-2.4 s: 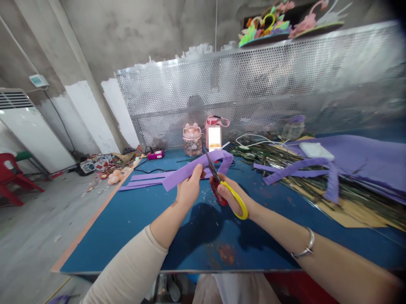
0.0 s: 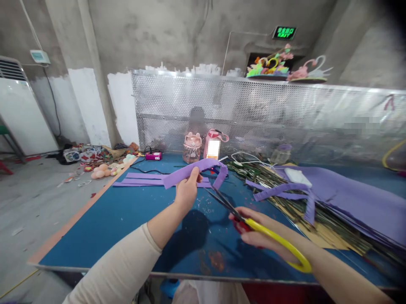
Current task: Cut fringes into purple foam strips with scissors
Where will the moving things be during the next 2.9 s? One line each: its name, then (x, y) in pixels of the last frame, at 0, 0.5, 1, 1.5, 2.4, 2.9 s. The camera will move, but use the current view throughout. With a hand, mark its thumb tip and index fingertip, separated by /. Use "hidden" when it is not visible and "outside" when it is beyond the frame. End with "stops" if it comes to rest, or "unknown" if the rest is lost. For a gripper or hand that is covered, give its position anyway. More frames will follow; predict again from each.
scissors with red and yellow handles: (244, 220) (265, 226) stops
left hand: (196, 167)/(202, 179) (200, 170)/(203, 180) (201, 171)/(204, 180) (202, 172)/(205, 181) stops
right hand: (241, 236)/(231, 221) (267, 207)/(259, 204) (304, 271)/(283, 243) (280, 299)/(267, 251) (255, 298)/(219, 244) (256, 284)/outside

